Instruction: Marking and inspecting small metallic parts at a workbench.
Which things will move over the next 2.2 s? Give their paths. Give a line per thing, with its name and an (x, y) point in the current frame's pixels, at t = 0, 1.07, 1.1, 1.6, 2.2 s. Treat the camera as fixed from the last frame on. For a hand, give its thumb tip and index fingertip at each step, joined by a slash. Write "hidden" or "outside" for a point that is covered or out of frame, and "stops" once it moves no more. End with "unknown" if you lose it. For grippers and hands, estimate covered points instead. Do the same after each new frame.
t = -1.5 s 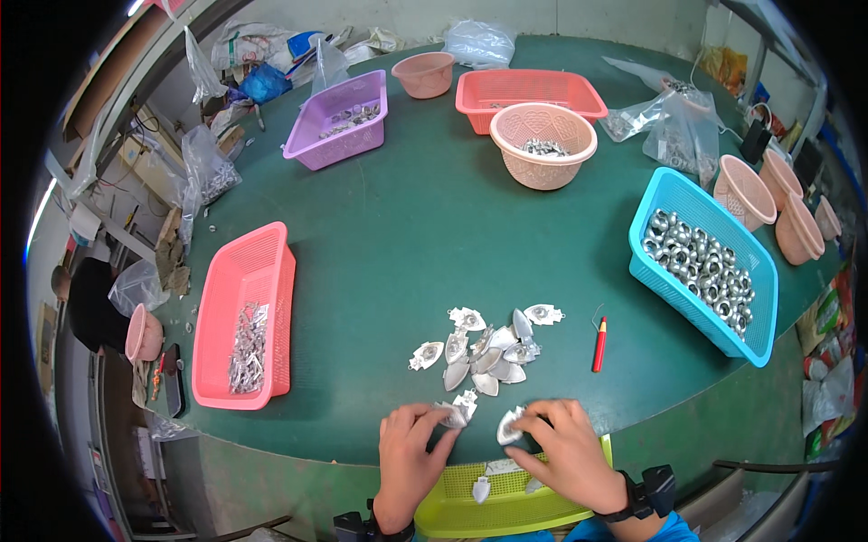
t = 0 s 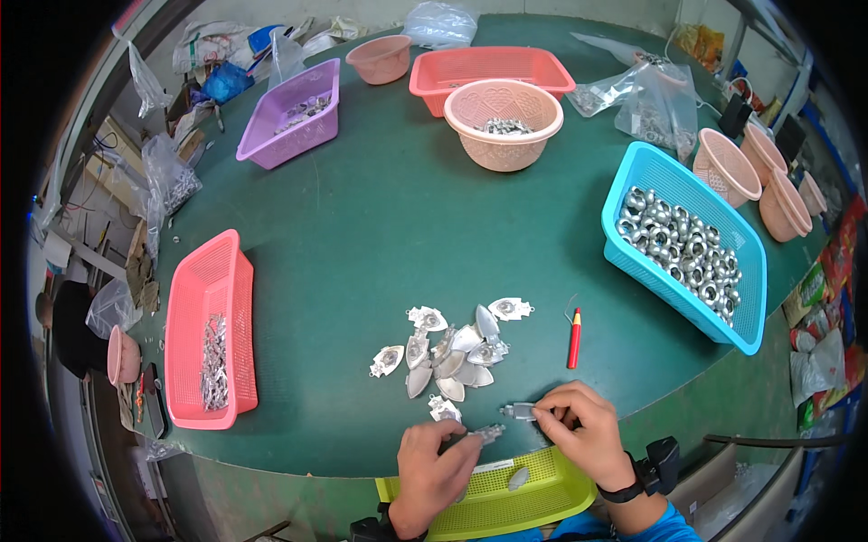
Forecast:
silver leaf-shaped metal part: (486, 434) (486, 470) (483, 471) (495, 486) (495, 486)
silver leaf-shaped metal part: (521, 411) (537, 445) (539, 443) hidden hidden
silver leaf-shaped metal part: (443, 409) (443, 409) (443, 409) (461, 440) (463, 436)
left hand: (480, 450)/(475, 438) (475, 483)/(471, 470) (470, 474)/(464, 461) (466, 463)/(453, 432) (483, 455)/(454, 423)
right hand: (539, 421)/(541, 410) (559, 444)/(544, 440) (556, 439)/(542, 435) (511, 403)/(519, 396) (549, 403)/(548, 397)

